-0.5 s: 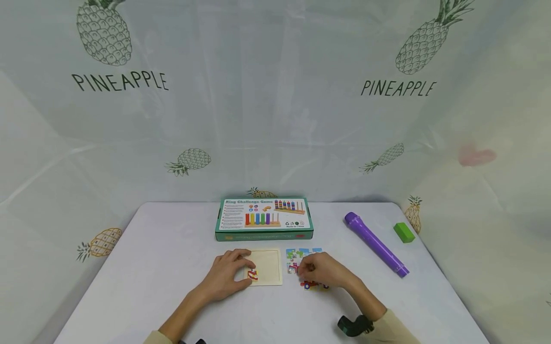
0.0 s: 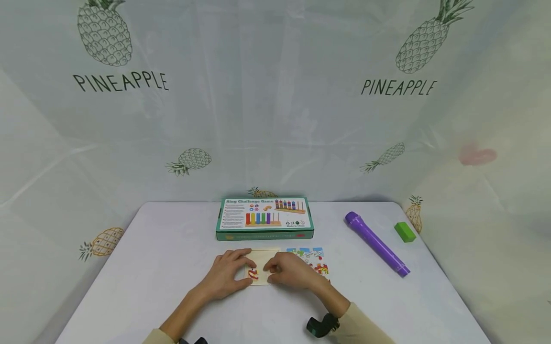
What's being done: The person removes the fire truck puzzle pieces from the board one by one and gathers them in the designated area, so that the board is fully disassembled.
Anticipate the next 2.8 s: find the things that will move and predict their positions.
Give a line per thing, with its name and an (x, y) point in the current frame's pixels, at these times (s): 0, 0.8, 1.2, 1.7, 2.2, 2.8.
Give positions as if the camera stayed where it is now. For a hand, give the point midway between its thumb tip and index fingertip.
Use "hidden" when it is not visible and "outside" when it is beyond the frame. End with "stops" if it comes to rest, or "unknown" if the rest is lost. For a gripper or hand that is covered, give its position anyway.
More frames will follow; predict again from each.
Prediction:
red, white and yellow fire truck puzzle piece: (252, 274) (252, 274) (253, 274) (253, 274) (278, 273) (293, 284)
right hand: (267, 279) (254, 278) (253, 275) (254, 275) (279, 268) (293, 281)

